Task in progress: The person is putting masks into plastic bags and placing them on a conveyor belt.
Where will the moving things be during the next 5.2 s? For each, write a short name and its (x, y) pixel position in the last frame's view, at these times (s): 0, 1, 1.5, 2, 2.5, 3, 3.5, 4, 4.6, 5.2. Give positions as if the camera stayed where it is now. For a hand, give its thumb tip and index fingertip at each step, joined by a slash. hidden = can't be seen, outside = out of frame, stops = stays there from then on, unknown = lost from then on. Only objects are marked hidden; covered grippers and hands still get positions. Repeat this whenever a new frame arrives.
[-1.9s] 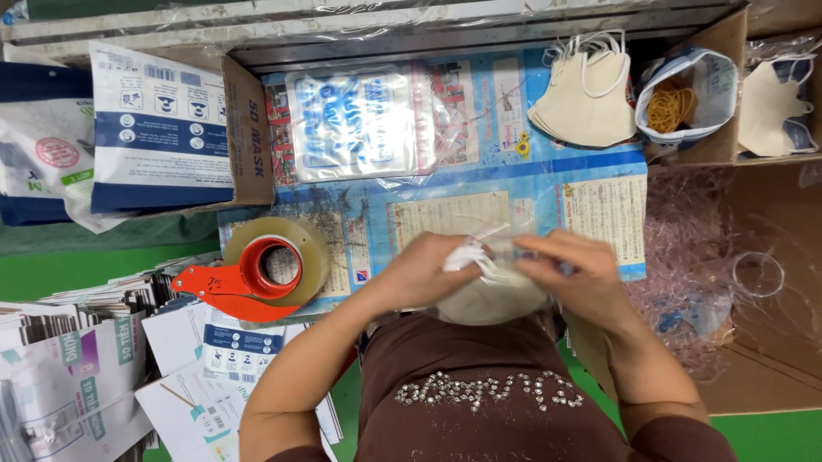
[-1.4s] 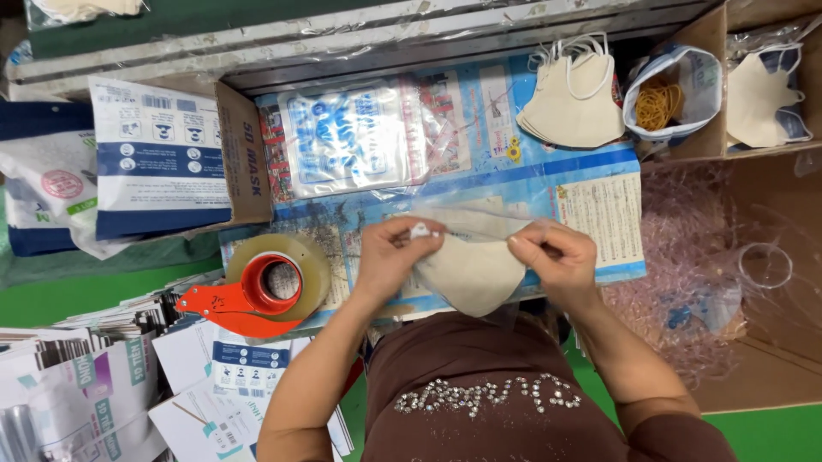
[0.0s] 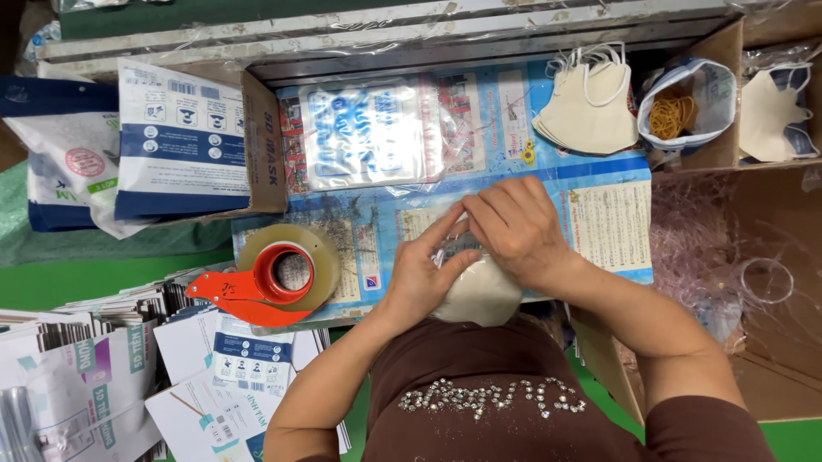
stack of cream face masks: (478, 290) (498, 299) (494, 309) (472, 226) outside hidden hidden hidden hidden hidden
clear plastic bag: (475, 280) (495, 286) (490, 306) (468, 222) outside hidden hidden hidden hidden hidden
stack of cream face masks: hidden hidden hidden hidden outside outside (472, 208) (499, 224) (468, 251) (475, 243)
left hand: (478, 257)/(462, 200) (479, 262)/(487, 230) (429, 274)/(444, 277) (418, 213)/(421, 199) (442, 165)/(439, 148) (453, 199)/(446, 175) (466, 236)/(446, 182) (442, 263)/(476, 229) (468, 269)/(467, 238) (476, 274)/(477, 236)
right hand: (471, 219)/(468, 195) (533, 252)/(520, 235) (547, 272)/(535, 271) (586, 176)/(594, 159) outside outside (496, 236)/(513, 168) (505, 253)/(518, 210) (480, 255)/(481, 222) (477, 249)/(482, 211)

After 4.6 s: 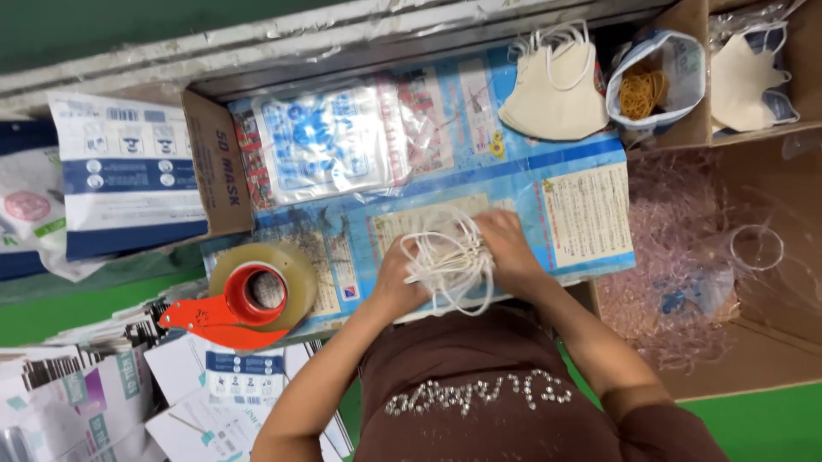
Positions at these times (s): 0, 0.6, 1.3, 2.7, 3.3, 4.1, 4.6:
stack of cream face masks: (450, 261) (455, 253) (483, 147) (468, 265) (450, 268) (463, 295) (463, 256)
clear plastic bag: hidden hidden hidden (469, 271) (457, 265) (463, 277) (465, 239)
left hand: (452, 275)/(449, 245) (460, 281)/(458, 243) (395, 168)/(390, 148) (466, 282)/(468, 250) (460, 261)/(458, 244) (452, 239)/(453, 191) (434, 219)/(438, 186)
right hand: (464, 258)/(463, 225) (460, 254)/(462, 215) (457, 169)/(447, 159) (448, 283)/(441, 267) (463, 264)/(463, 244) (462, 217)/(458, 188) (592, 155)/(599, 144)

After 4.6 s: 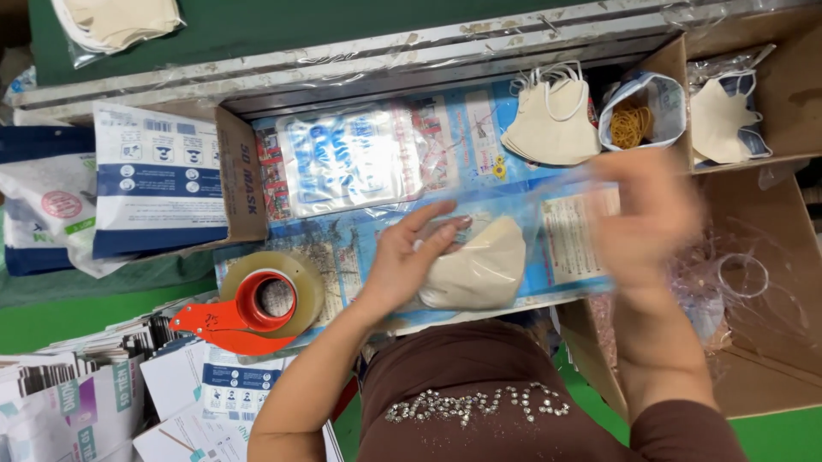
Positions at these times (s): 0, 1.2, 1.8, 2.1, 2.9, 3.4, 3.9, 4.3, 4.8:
stack of cream face masks: (478, 267) (492, 321) (493, 285) (395, 110) outside outside outside hidden hidden
clear plastic bag: (478, 254) (487, 314) (487, 279) (390, 99) outside outside outside hidden hidden
stack of cream face masks: hidden hidden hidden outside outside outside (450, 185) (440, 227) (452, 221)
left hand: (451, 232)/(454, 205) (429, 280)/(444, 281) (442, 268)/(441, 260) (345, 120)/(331, 108) (495, 230)/(498, 224) (490, 224)/(493, 219) (440, 202)/(429, 176) (444, 254)/(415, 195) (444, 254)/(427, 206)
right hand: (594, 175)/(600, 166) (533, 271)/(524, 264) (541, 230)/(544, 209) (553, 203)/(549, 194) outside outside (482, 207)/(476, 168) (434, 260)/(438, 228) (474, 258)/(474, 232)

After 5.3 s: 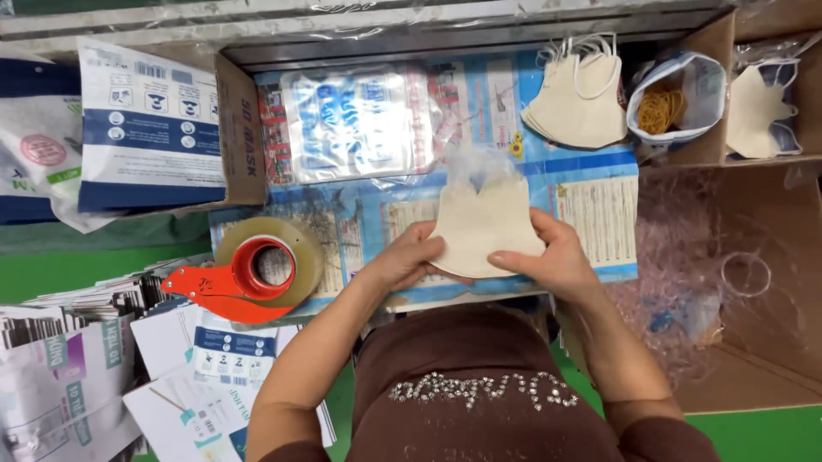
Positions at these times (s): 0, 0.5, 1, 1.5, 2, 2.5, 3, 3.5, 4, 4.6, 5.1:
stack of cream face masks: (484, 223) (481, 267) (486, 296) (463, 108) (469, 167) (485, 236) (470, 274) (484, 265) (495, 264) (480, 296) (485, 267)
clear plastic bag: hidden hidden hidden (356, 125) (350, 131) (419, 240) (460, 281) (481, 254) (492, 244) (474, 280) (476, 256)
left hand: (443, 238)/(471, 235) (471, 284)/(487, 243) (476, 290)/(504, 266) (399, 123)/(395, 116) (396, 169)/(398, 160) (435, 258)/(427, 211) (477, 284)/(467, 249) (468, 253)/(451, 251) (463, 264)/(436, 265) (476, 268)/(470, 211) (449, 241)/(464, 221)
right hand: (498, 265)/(499, 224) (475, 260)/(483, 221) (477, 270)/(474, 224) (446, 139)/(452, 113) (454, 188)/(459, 166) (467, 263)/(470, 231) (494, 286)/(481, 264) (560, 225)/(585, 206) (635, 201)/(623, 198) (484, 226)/(485, 202) unknown

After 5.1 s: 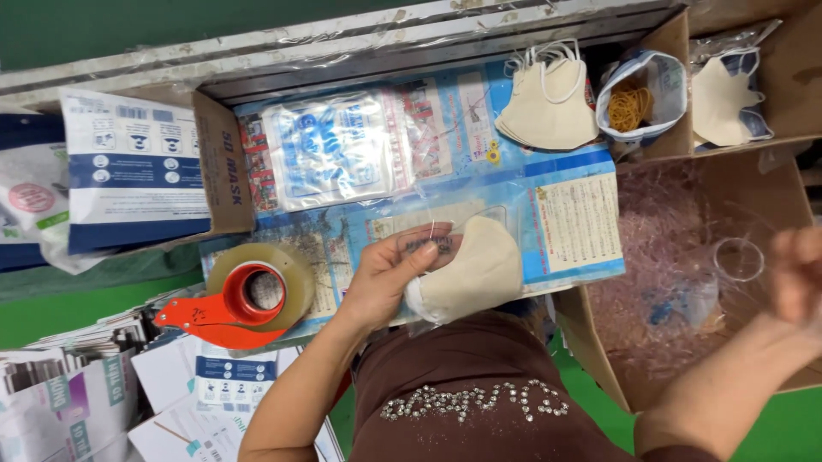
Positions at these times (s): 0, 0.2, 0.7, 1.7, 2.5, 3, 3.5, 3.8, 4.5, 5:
stack of cream face masks: (470, 272) (478, 284) (481, 324) (457, 264) outside outside outside hidden hidden hidden
clear plastic bag: (462, 263) (474, 270) (477, 313) (450, 264) outside outside outside hidden hidden hidden
stack of cream face masks: hidden hidden hidden hidden outside outside (481, 17) (428, 184) (448, 217) (446, 246)
left hand: (434, 251)/(448, 230) (445, 248)/(463, 226) (437, 277)/(460, 256) (405, 251)/(398, 245) (479, 210)/(480, 202) (486, 210)/(488, 204) (436, 185)/(416, 131) (427, 219)/(408, 182) (424, 269)/(433, 228) (445, 273)/(446, 237)

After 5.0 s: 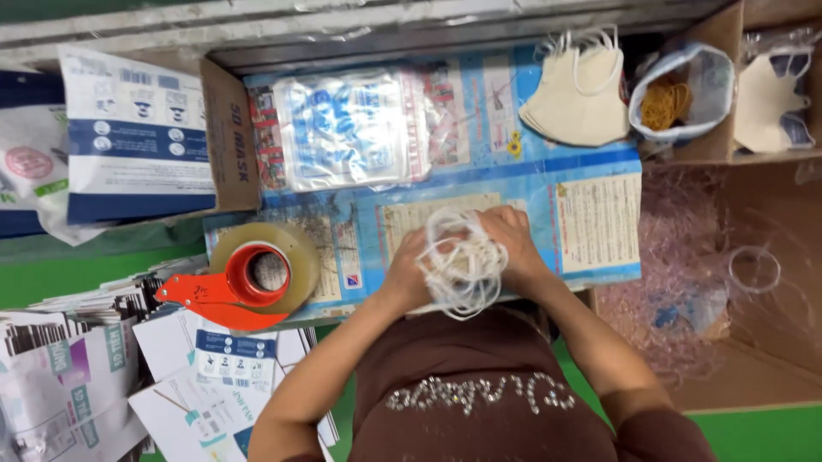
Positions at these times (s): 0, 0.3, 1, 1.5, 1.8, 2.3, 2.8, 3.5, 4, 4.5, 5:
stack of cream face masks: (462, 262) (472, 281) (485, 298) (503, 203) (475, 131) (471, 184) (502, 189) (481, 202) (490, 231) (465, 302) (462, 300)
clear plastic bag: hidden hidden hidden hidden (348, 129) (351, 129) (380, 172) (375, 213) (415, 243) (440, 306) (464, 291)
left hand: (455, 283)/(460, 247) (456, 285)/(460, 256) (474, 291)/(489, 260) (422, 198)/(419, 178) (393, 126)/(383, 114) (398, 170)/(393, 158) (402, 180)/(399, 170) (417, 191)/(413, 182) (436, 241)/(419, 179) (486, 310)/(484, 266) (480, 276)/(484, 231)
right hand: (463, 267)/(465, 222) (473, 269)/(479, 217) (466, 270)/(471, 222) (467, 204)/(469, 178) (453, 155)/(454, 131) (461, 200)/(456, 177) (496, 206)/(495, 178) (466, 218)/(466, 188) (467, 247)/(475, 212) (455, 314)/(449, 273) (482, 279)/(470, 268)

